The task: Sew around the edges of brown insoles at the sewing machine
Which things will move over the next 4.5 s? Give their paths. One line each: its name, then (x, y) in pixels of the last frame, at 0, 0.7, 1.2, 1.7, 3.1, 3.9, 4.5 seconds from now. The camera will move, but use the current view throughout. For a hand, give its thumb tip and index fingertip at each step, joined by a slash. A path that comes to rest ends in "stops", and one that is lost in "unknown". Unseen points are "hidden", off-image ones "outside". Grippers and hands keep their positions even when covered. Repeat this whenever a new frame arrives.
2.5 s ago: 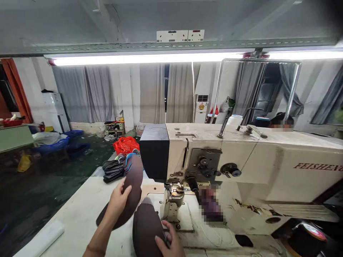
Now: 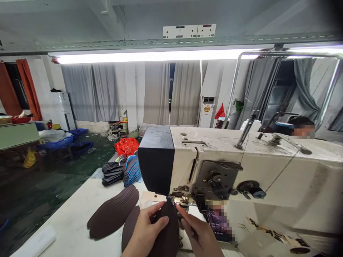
brown insole: (166, 231) (164, 228) (162, 224) (167, 223) hidden (169, 228) (161, 226)
small dark thread snips: (194, 234) (196, 224) stops
left hand: (168, 217)/(167, 203) (170, 234)/(169, 210) (171, 221)/(168, 208) (173, 214)/(168, 206) unknown
right hand: (184, 222)/(175, 206) (184, 215)/(176, 206) (184, 215)/(176, 205) (184, 214)/(175, 206) stops

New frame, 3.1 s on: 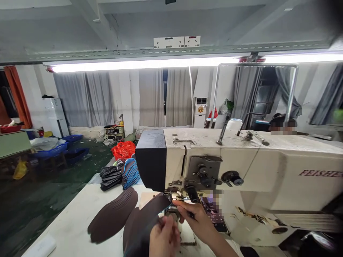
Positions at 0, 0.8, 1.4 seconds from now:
brown insole: hidden (167, 221) (160, 220)

